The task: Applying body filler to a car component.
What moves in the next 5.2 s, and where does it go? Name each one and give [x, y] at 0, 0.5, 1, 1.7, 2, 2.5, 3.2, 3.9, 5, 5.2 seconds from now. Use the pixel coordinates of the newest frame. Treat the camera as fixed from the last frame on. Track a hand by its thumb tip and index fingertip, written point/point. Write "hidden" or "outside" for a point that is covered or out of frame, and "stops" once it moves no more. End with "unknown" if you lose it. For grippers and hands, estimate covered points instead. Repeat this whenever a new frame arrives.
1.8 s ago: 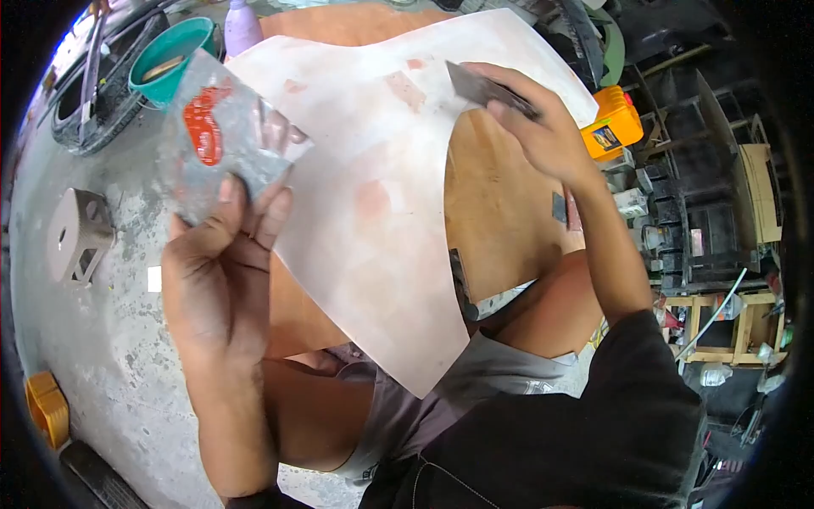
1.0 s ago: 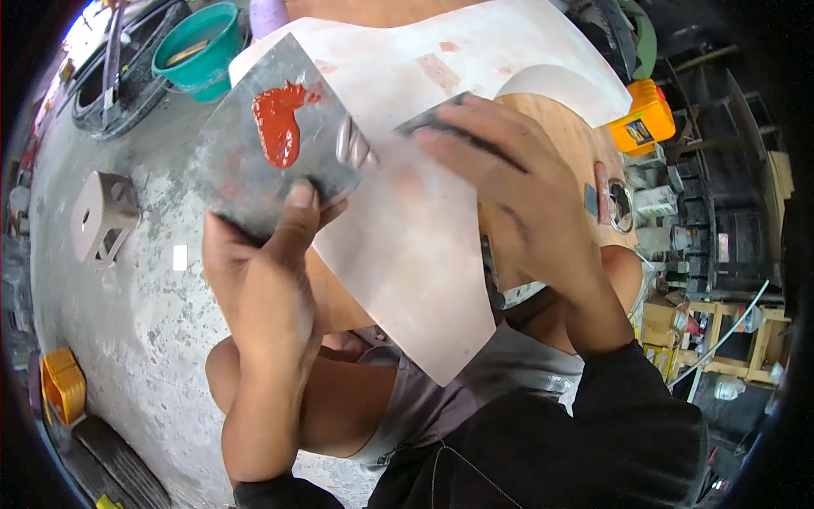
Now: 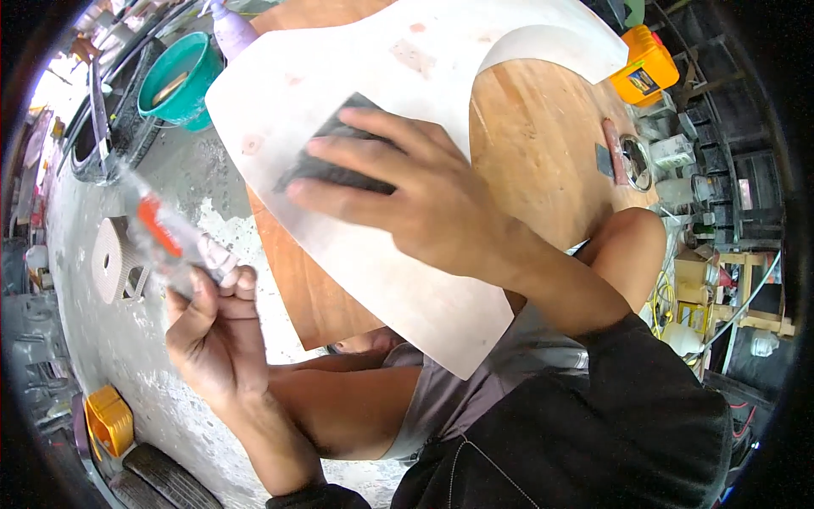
metal mixing plate with red paste: [172, 235] [172, 228] [177, 195] [181, 189] [217, 182] [232, 199] [218, 168] [307, 182] [223, 194] [132, 238]
dark metal filler spreader: [343, 153] [357, 199] [394, 56] [374, 88] [428, 86] [323, 149] [378, 99] [456, 220] [415, 187] [377, 139]
left hand: [196, 288]/[174, 242] [186, 267]/[149, 248] [191, 236]/[181, 205] [187, 236]/[179, 196] [217, 235]/[210, 204] [239, 248]/[226, 208] [216, 214]/[215, 186] [320, 237]/[312, 183] [244, 238]/[213, 210] [146, 254]/[136, 233]
right hand: [352, 218]/[308, 204] [360, 251]/[319, 236] [398, 59]/[374, 57] [416, 77]/[382, 90] [448, 114]/[377, 111] [373, 180]/[307, 190] [395, 94]/[362, 103] [458, 239]/[437, 229] [451, 221]/[383, 217] [421, 150]/[351, 152]

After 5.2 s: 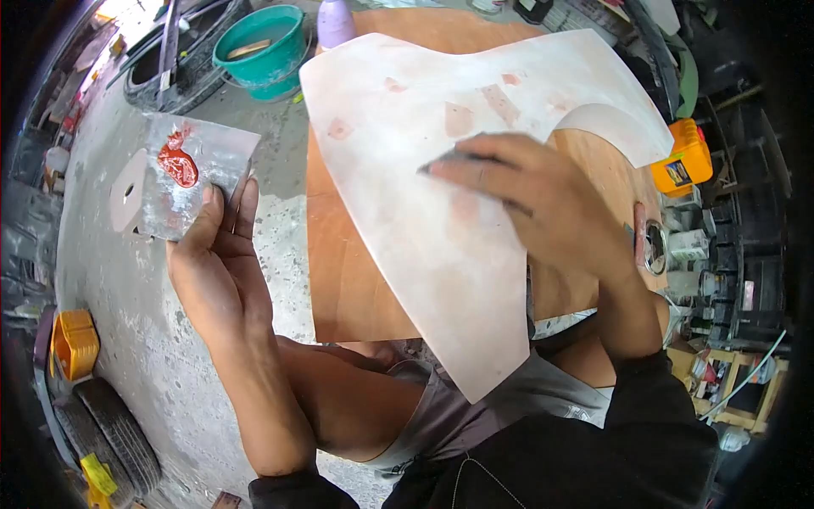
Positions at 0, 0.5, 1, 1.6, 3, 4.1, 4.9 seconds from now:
metal mixing plate with red paste: [195, 172] [222, 185] [243, 158] [241, 159] [267, 149] [320, 172] [317, 149]
dark metal filler spreader: [471, 168] [446, 53] [530, 44] [626, 42] [534, 51] [491, 124] [533, 48]
left hand: [209, 193]/[198, 169] [223, 202]/[225, 188] [246, 185]/[247, 169] [245, 181]/[248, 162] [265, 175]/[265, 157] [335, 220]/[321, 162] [321, 182]/[312, 155]
right hand: [502, 189]/[447, 171] [476, 51]/[427, 52] [547, 52]/[510, 46] [633, 55]/[612, 21] [554, 61]/[519, 48] [514, 156]/[467, 139] [556, 54]/[523, 48]

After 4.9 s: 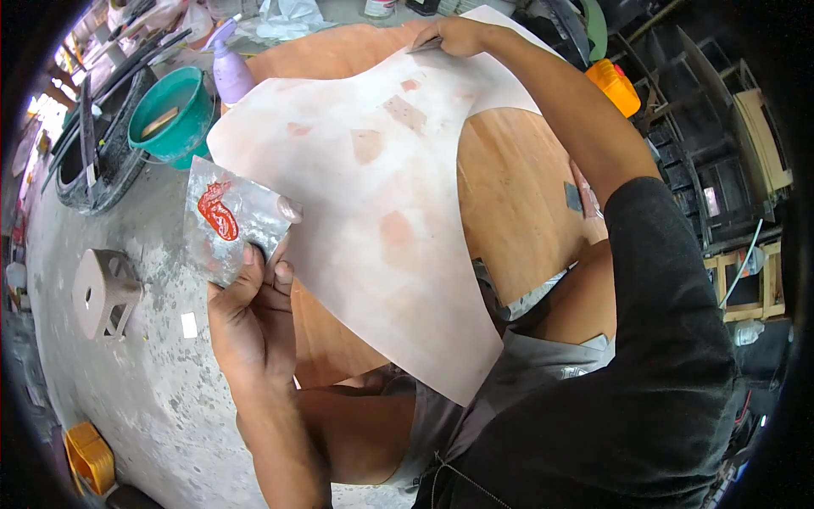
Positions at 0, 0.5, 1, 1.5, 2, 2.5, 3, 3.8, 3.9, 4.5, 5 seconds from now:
metal mixing plate with red paste: [237, 220] [251, 223] [289, 225] [313, 209] [292, 222] [181, 240] [234, 224] [239, 224] [236, 223] [226, 221] [275, 241]
dark metal filler spreader: [426, 45] [508, 109] [523, 200] [533, 213] [423, 218] [524, 51] [436, 79] [338, 67] [334, 73] [343, 75] [453, 197]
left hand: [249, 252]/[234, 226] [258, 260]/[251, 227] [295, 259]/[279, 226] [318, 248]/[300, 216] [321, 258]/[281, 234] [187, 280]/[177, 252] [234, 264]/[223, 234] [241, 259]/[233, 240] [239, 261]/[230, 240] [228, 267]/[217, 238] [282, 295]/[269, 255]
right hand: [450, 44]/[416, 48] [514, 126]/[488, 99] [529, 211]/[520, 175] [534, 233]/[517, 201] [446, 263]/[399, 251] [544, 59]/[510, 7] [459, 63]/[422, 28] [356, 69]/[328, 72] [356, 69]/[328, 76] [361, 69]/[332, 78] [445, 227]/[410, 182]

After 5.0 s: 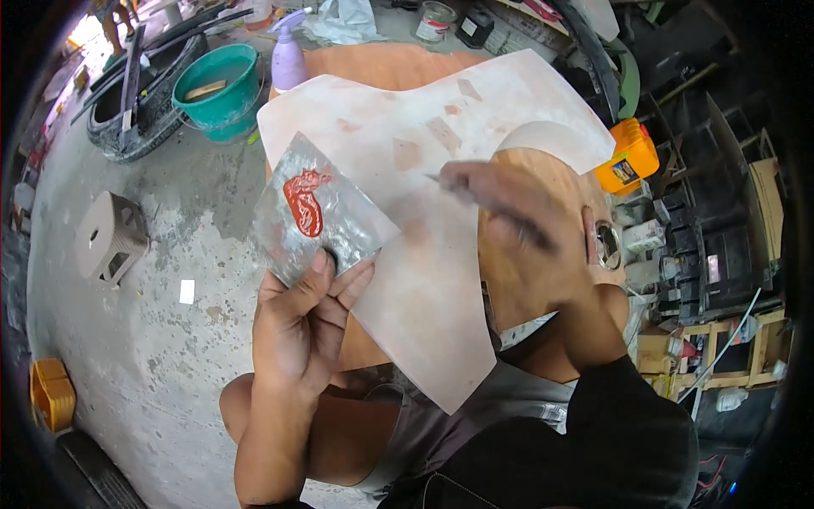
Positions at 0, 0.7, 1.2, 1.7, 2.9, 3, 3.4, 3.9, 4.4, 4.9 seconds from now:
metal mixing plate with red paste: [320, 214] [326, 278] [343, 255] [297, 232] [251, 197] [216, 194] [211, 202] [300, 191] [202, 206] [247, 221]
dark metal filler spreader: [490, 206] [431, 236] [435, 255] [455, 281] [350, 224] [293, 228] [308, 213] [395, 224] [520, 212] [530, 250]
left hand: [317, 263]/[310, 226] [339, 308]/[322, 260] [363, 291]/[340, 265] [309, 268]/[291, 240] [254, 234]/[258, 197] [224, 232]/[232, 202] [216, 232]/[226, 204] [292, 219]/[309, 185] [203, 258]/[207, 198] [234, 251]/[251, 209]
right hand: [478, 232]/[458, 186] [446, 273]/[411, 266] [450, 302]/[405, 280] [456, 331]/[438, 309] [373, 292]/[358, 174] [371, 261]/[366, 162] [412, 212]/[399, 164] [416, 271]/[388, 207] [551, 210]/[537, 187] [553, 262]/[555, 222]

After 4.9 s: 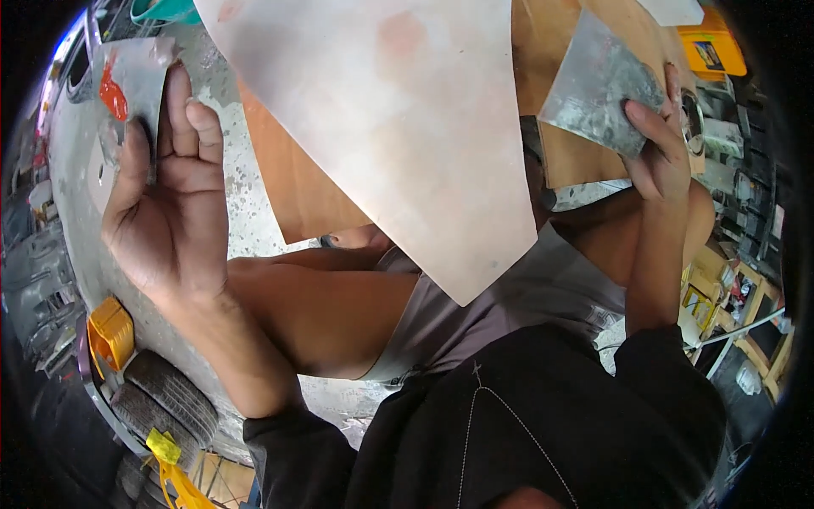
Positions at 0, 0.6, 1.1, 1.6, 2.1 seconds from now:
metal mixing plate with red paste: [130, 104] [137, 89] [73, 191] [88, 182] [153, 121]
dark metal filler spreader: [600, 87] [492, 186] [421, 153] [445, 156] [575, 57]
left hand: [120, 147]/[136, 87] [123, 139]/[137, 65] [79, 230]/[73, 162] [86, 226]/[78, 163] [127, 185]/[125, 110]
right hand: [633, 110]/[635, 60] [531, 133]/[466, 104] [458, 129]/[418, 114] [470, 128]/[432, 115] [598, 80]/outside

